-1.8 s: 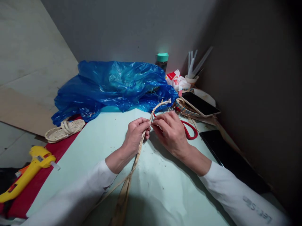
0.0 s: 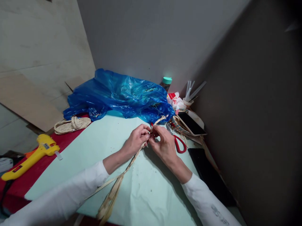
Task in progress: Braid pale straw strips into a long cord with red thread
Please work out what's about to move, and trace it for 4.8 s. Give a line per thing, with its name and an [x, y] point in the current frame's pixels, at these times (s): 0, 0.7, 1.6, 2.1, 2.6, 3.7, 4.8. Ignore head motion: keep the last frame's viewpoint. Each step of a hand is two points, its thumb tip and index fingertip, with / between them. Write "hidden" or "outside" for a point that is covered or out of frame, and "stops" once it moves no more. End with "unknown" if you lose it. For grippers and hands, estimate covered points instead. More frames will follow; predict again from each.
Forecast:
braided pale straw cord: [142, 146] [144, 145] [144, 145] [145, 144] [141, 147] [141, 143] [144, 140]
left hand: [152, 135]/[151, 132] [153, 135]/[152, 134] [153, 134]/[153, 135] [152, 138]/[156, 140] [152, 133]/[152, 131] stops
right hand: [152, 137]/[151, 136] [153, 136]/[153, 137] [156, 134]/[154, 134] [157, 137]/[155, 139] [155, 133]/[154, 131] [153, 132]/[153, 136] [155, 130]/[153, 131]

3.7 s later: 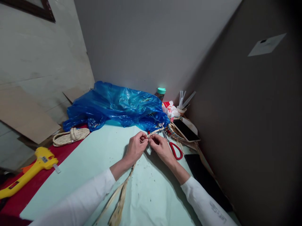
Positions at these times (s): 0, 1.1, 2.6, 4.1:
braided pale straw cord: [139, 151] [142, 148] [146, 154] [143, 144]
left hand: [148, 140]/[148, 140] [149, 139]/[148, 139] [155, 142]/[153, 140] [148, 143]/[147, 147]
right hand: [150, 140]/[150, 144] [152, 138]/[151, 140] [153, 136]/[151, 137] [157, 139]/[155, 139]

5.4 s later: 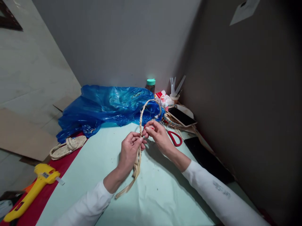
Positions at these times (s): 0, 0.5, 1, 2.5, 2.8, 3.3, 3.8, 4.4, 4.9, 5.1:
braided pale straw cord: [141, 134] [137, 135] [140, 142] [144, 143] [145, 141] [144, 142] [147, 144] [146, 144] [145, 145] [145, 147]
short red thread: [144, 132] [139, 134] [143, 130] [146, 134] [146, 133] [145, 135] [148, 140] stops
left hand: [143, 137]/[142, 137] [141, 138]/[141, 136] [143, 142]/[143, 143] [146, 143]/[145, 137] [148, 143]/[150, 141] [147, 144]/[148, 144] [149, 154]/[151, 143] [148, 155]/[149, 137] [150, 154]/[146, 154] [149, 154]/[147, 155]
right hand: [146, 127]/[147, 128] [135, 133]/[136, 131] [142, 142]/[139, 135] [146, 147]/[151, 154] [148, 146]/[148, 153] [148, 146]/[152, 153] [152, 146]/[155, 152] [145, 154]/[148, 151] [145, 157]/[147, 153] [146, 156]/[149, 154]

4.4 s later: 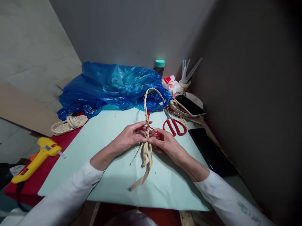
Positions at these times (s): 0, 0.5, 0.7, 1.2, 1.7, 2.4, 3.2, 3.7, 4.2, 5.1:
braided pale straw cord: [148, 129] [147, 130] [147, 131] [146, 132] [144, 136] [145, 134] [145, 136] stops
left hand: [149, 139]/[152, 123] [151, 139]/[147, 138] [151, 139]/[148, 140] [148, 142]/[148, 143] [148, 143]/[145, 143] [147, 137]/[147, 139] [147, 143]/[148, 144] [145, 145]/[146, 147] [146, 145]/[146, 147] [145, 151]/[148, 154]
right hand: [147, 139]/[150, 137] [146, 141]/[149, 138] [147, 140]/[150, 140] [146, 139]/[149, 142] [145, 144]/[150, 137] [148, 143]/[151, 148] [146, 153]/[143, 154] [149, 139]/[148, 140] [156, 126]/[154, 123] [144, 142]/[147, 152]

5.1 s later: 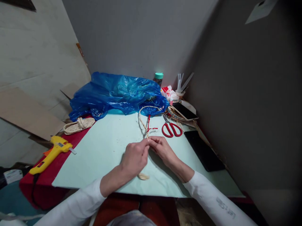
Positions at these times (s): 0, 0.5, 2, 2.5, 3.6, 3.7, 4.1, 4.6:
left hand: [148, 147]/[150, 150] [152, 140]/[150, 144] [149, 139]/[152, 137] [149, 138]/[151, 136] [148, 139]/[149, 139] [148, 139]/[149, 139] stops
right hand: [146, 139]/[149, 148] [147, 140]/[146, 147] [148, 142]/[145, 141] [149, 139]/[146, 145] [152, 140]/[153, 143] [152, 140]/[153, 143] [151, 143]/[154, 149] [151, 151]/[147, 151]

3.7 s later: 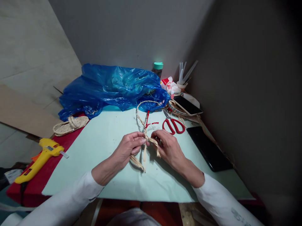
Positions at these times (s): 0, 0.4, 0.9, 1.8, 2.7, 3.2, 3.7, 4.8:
braided pale straw cord: [145, 133] [146, 134] [147, 133] hidden [141, 128] [142, 128] [144, 129] [146, 131]
red-handled scissors: [172, 123] [172, 123] [172, 123] [174, 131] [157, 159] [150, 152] [164, 146] [171, 123]
right hand: [151, 140]/[152, 143] [150, 144]/[154, 150] [151, 153]/[146, 151] [176, 140]/[180, 133] [151, 160]/[158, 166] [146, 150]/[149, 155] [157, 143]/[160, 151] [149, 146]/[151, 152]

